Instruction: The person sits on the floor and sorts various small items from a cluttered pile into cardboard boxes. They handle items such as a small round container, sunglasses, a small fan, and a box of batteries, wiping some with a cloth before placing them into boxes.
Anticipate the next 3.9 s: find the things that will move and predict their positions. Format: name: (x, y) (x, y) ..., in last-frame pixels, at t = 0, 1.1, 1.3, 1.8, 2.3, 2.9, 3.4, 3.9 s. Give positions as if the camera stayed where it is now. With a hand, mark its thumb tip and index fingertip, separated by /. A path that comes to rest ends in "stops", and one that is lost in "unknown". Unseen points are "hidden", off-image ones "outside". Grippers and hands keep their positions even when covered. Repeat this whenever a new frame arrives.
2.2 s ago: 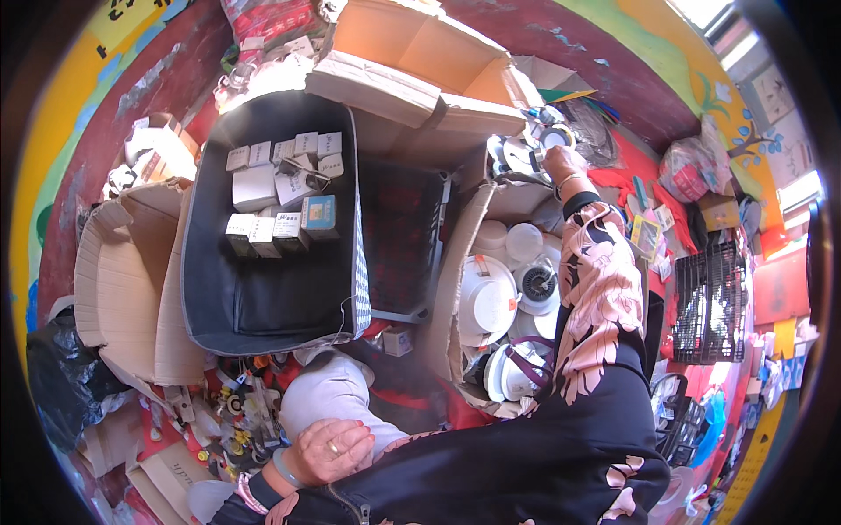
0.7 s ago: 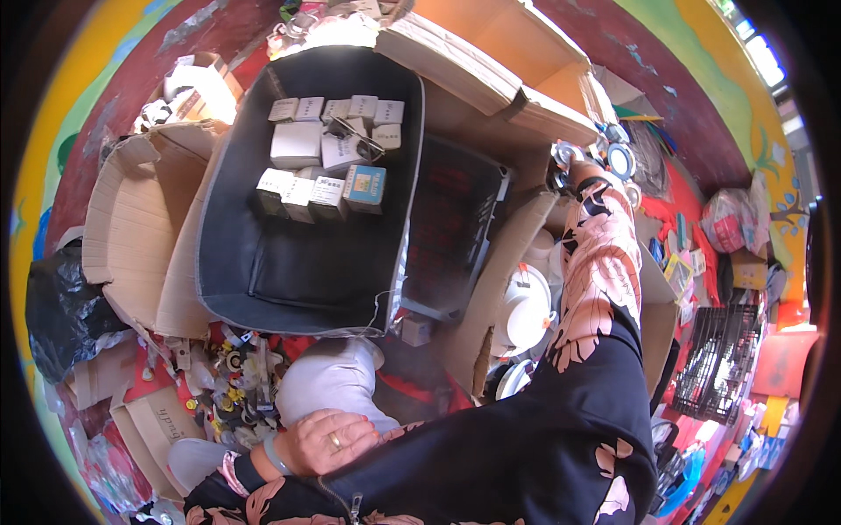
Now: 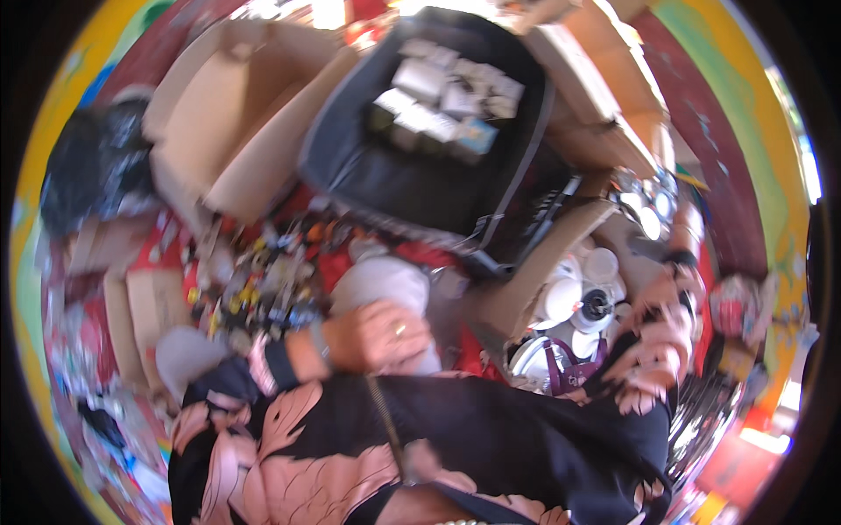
black and orange round downlight: hidden (343, 232) (343, 232) (353, 235) (187, 349) (191, 362) (195, 358) (204, 362)
gray cloth: hidden hidden hidden hidden hidden (162, 394) (178, 377) (191, 372)
left hand: (411, 351)/(418, 341) (148, 340)/(160, 343) (156, 344)/(170, 350) (174, 333)/(186, 337) (168, 347)/(183, 329) (173, 359)/(176, 341) (208, 366)/(184, 348) (182, 351)/(195, 340)
right hand: (674, 199)/(677, 194) (351, 259)/(361, 260) (345, 240)/(362, 241) (331, 240)/(345, 244) (208, 383)/(194, 365) (175, 398)/(152, 380) (197, 381)/(175, 381) (212, 385)/(189, 381)

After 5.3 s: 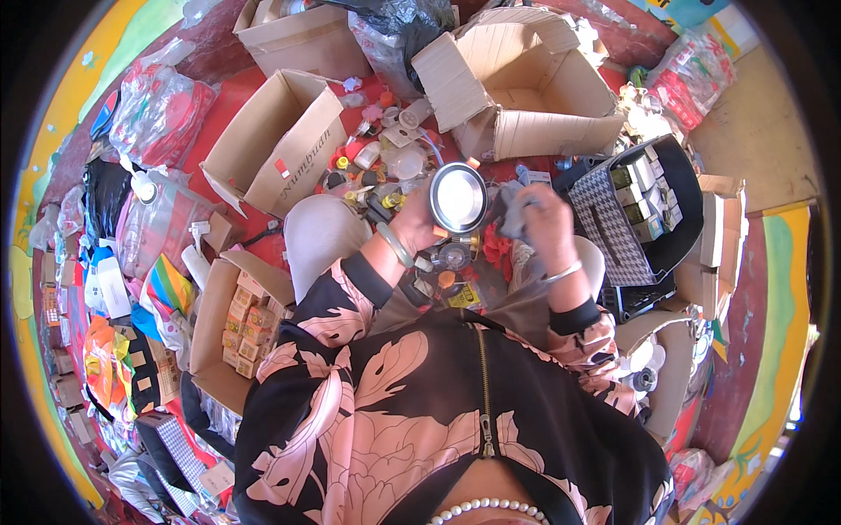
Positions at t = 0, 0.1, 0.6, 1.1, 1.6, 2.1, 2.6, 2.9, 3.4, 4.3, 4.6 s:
black and orange round downlight: (459, 198) (456, 193) (453, 192) (447, 167) (495, 179) (476, 180) (473, 198) (472, 193) (471, 186) (455, 177) (478, 202)
gray cloth: (514, 210) (541, 201) (427, 219) (544, 212) (516, 198) (525, 202) (526, 213) (462, 213) (485, 216) (547, 187) (516, 219)
left hand: (448, 169)/(476, 172) (443, 164)/(473, 164) (428, 188)/(456, 187) (424, 155)/(450, 152) (461, 177)/(466, 169) (449, 168)/(475, 167) (445, 163)/(488, 169) (453, 189)/(475, 190) (469, 194)/(473, 182) (428, 154)/(458, 147) (458, 175)/(480, 174)
right hand: (529, 207)/(521, 196) (564, 187)/(560, 169) (443, 239)/(450, 197) (577, 192)/(552, 171) (531, 188)/(527, 167) (541, 192)/(528, 182) (512, 203)/(519, 170) (471, 209)/(483, 181) (470, 198)/(485, 173) (580, 187)/(551, 162) (479, 216)/(493, 186)

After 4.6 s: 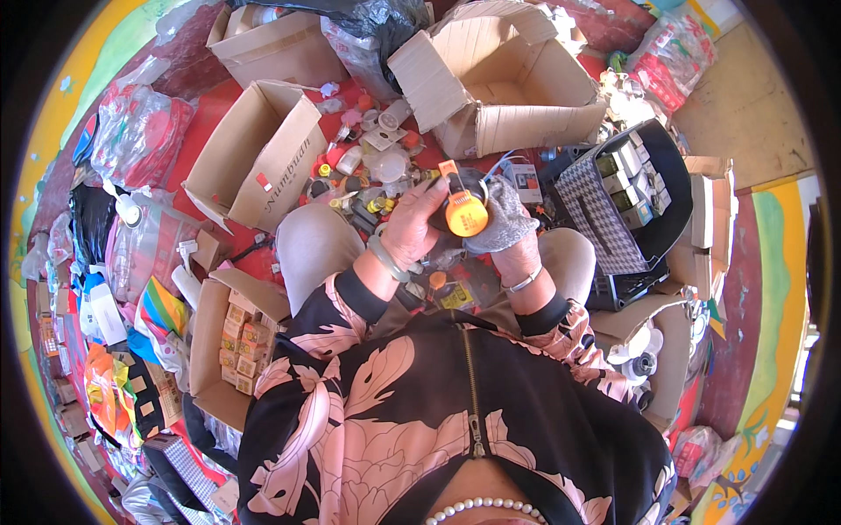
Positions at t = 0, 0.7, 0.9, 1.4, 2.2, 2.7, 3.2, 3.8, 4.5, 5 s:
black and orange round downlight: (463, 205) (463, 225) (478, 238) (458, 209) (479, 236) (448, 198) (449, 190) (478, 158) (445, 160) (444, 175)
gray cloth: (503, 218) (513, 230) (513, 229) (505, 222) (516, 210) (565, 183) (476, 230) (497, 194) (475, 179) (474, 191)
Numbudh cardboard box: (255, 156) (255, 156) (255, 156) (255, 156) (255, 156) (255, 156) (255, 156) (259, 156) (282, 150) (305, 140)
left hand: (440, 179)/(463, 175) (454, 191)/(472, 194) (470, 215)/(482, 208) (434, 180)/(457, 182) (467, 201)/(478, 199) (422, 178)/(442, 172) (422, 172)/(440, 160) (217, 188)/(214, 208) (248, 225)/(239, 218) (273, 234)/(258, 227)
right hand: (465, 218)/(477, 186) (504, 210)/(486, 196) (505, 213)/(487, 200) (498, 199)/(481, 184) (497, 209)/(492, 197) (589, 175)/(571, 162) (481, 202)/(473, 186) (505, 152)/(490, 149) (472, 149)/(460, 149) (472, 170)/(464, 168)

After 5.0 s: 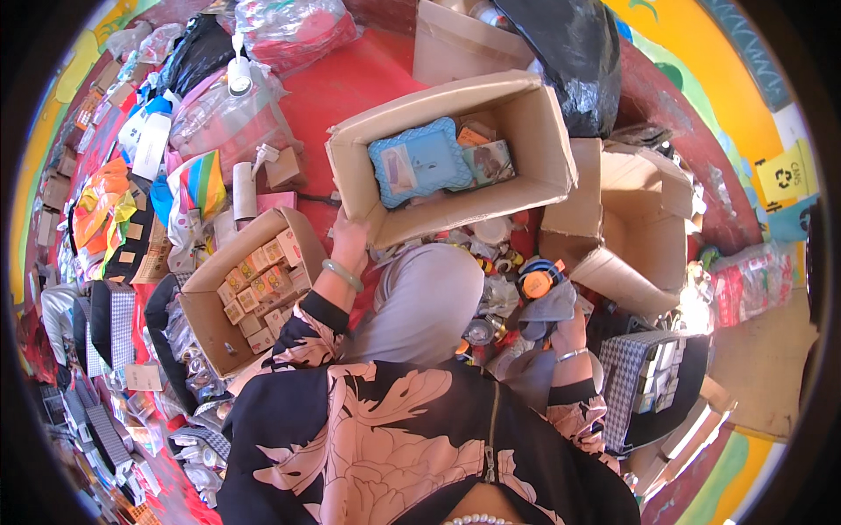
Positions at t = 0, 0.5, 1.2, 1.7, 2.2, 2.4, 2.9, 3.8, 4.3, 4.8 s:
black and orange round downlight: (537, 280) (508, 280) hidden hidden hidden hidden hidden hidden hidden hidden
gray cloth: (549, 310) (532, 302) hidden hidden hidden hidden hidden hidden hidden hidden
Numbudh cardboard box: (449, 157) (457, 196) (464, 194) stops
light blue picture frame: (419, 161) (419, 161) (419, 161) (428, 174) (438, 165) (277, 125) (217, 180) (210, 128) stops
left hand: (363, 215)/(353, 196) (368, 226)/(369, 212) (458, 204)/(470, 195) (444, 204)/(447, 200) (379, 169)/(378, 156) (259, 172)/(257, 164) (213, 199)/(213, 196) (313, 145)/(321, 144) (433, 175)/(429, 177) (476, 208)/(459, 195)
right hand: (561, 293)/(555, 285) (533, 290)/(530, 280) (499, 278)/(500, 275) (495, 279)/(501, 270) (503, 276)/(505, 268) (504, 274)/(503, 265) (499, 280)/(501, 272) (509, 289)/(507, 283) (517, 287)/(513, 286) (515, 290)/(512, 290)

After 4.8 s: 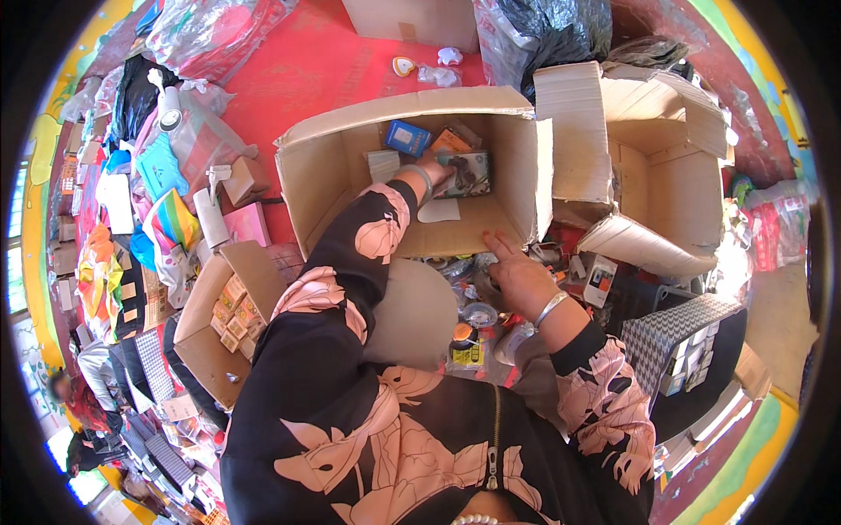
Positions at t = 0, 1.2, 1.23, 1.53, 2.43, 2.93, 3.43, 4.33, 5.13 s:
black and orange round downlight: hidden hidden hidden hidden hidden hidden hidden (490, 203) (445, 402)
gray cloth: hidden hidden hidden hidden hidden hidden hidden (510, 211) (453, 356)
teal product box: (463, 173) (469, 175) (467, 175) (422, 196) (274, 229) (244, 233) (232, 239) (356, 206) (328, 294)
orange product box: (452, 142) (462, 140) (462, 138) (442, 143) (257, 155) (214, 168) (199, 169) (354, 132) (373, 199)
white paper sheet: (439, 210) (441, 219) (436, 221) (362, 260) (257, 342) (245, 340) (226, 355) (299, 301) hidden
left hand: (455, 171)/(435, 158) (455, 169)/(445, 163) (456, 168)/(447, 164) (406, 184)/(411, 171) (273, 271)/(234, 187) (245, 274)/(211, 198) (231, 279)/(209, 197) (337, 234)/(322, 163) (299, 300)/(307, 206)
right hand: (503, 283)/(501, 281) (501, 283)/(501, 281) (501, 282)/(501, 280) (501, 277)/(496, 270) (499, 274)/(498, 265) (502, 274)/(497, 267) (498, 283)/(494, 260) (513, 188)/(497, 163) (480, 317)/(434, 312)

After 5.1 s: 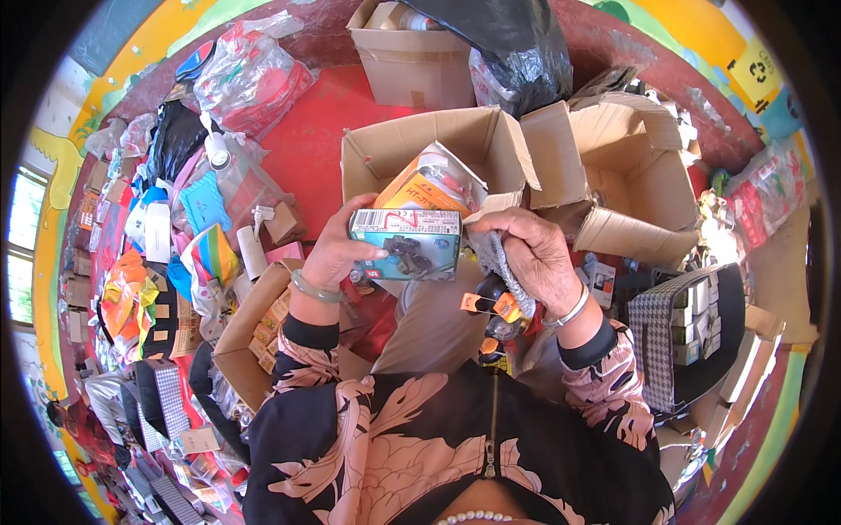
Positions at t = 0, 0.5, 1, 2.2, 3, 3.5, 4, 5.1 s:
black and orange round downlight: (497, 301) (512, 324) (517, 316) (553, 312) (549, 304) (531, 316) (547, 307) (631, 334)
gray cloth: (497, 260) (504, 292) (514, 285) (558, 280) (557, 275) (558, 269) (562, 281) (579, 281)
teal product box: (405, 244) (421, 280) (422, 271) (407, 277) (400, 275) (394, 268) (391, 267) (413, 281)
orange product box: (431, 186) (438, 237) (454, 231) (443, 238) (432, 232) (405, 218) (410, 220) (456, 236)
white device in plastic wrap: hidden hidden hidden (500, 246) (505, 226) (506, 251) (514, 221) (696, 305)
left hand: (381, 253)/(380, 200) (388, 297)/(394, 225) (392, 286)/(409, 221) (379, 283)/(401, 228) (374, 282)/(400, 222) (372, 284)/(370, 211) (361, 280)/(374, 212) (379, 290)/(405, 225)
right hand: (508, 232)/(482, 225) (491, 255)/(494, 228) (501, 253)/(505, 238) (535, 246)/(530, 232) (537, 245)/(540, 224) (536, 276)/(549, 249) (551, 240)/(553, 227) (678, 274)/(661, 237)

